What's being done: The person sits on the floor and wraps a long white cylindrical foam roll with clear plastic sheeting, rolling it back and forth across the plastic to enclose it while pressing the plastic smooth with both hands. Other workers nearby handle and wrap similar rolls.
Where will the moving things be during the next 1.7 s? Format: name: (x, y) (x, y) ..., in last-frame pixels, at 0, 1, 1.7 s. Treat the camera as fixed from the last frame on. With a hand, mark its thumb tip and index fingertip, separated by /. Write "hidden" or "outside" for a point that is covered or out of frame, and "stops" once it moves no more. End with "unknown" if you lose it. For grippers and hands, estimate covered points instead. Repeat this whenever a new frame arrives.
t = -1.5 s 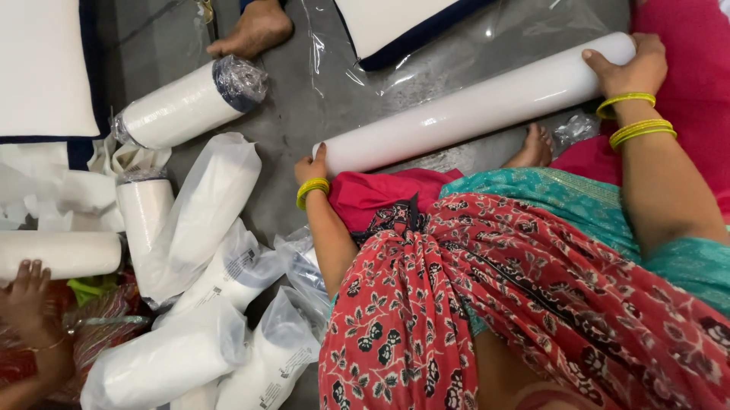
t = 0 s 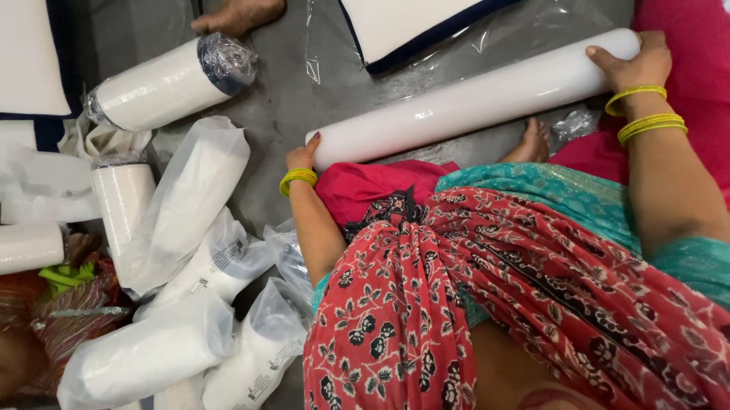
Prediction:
long white roll of clear plastic film: (473, 101) (459, 102) (463, 90)
left hand: (318, 133)/(315, 153) (282, 130)/(299, 153) (258, 151)/(285, 159)
right hand: (597, 60)/(635, 42) (635, 44)/(634, 59) (688, 29)/(656, 26)

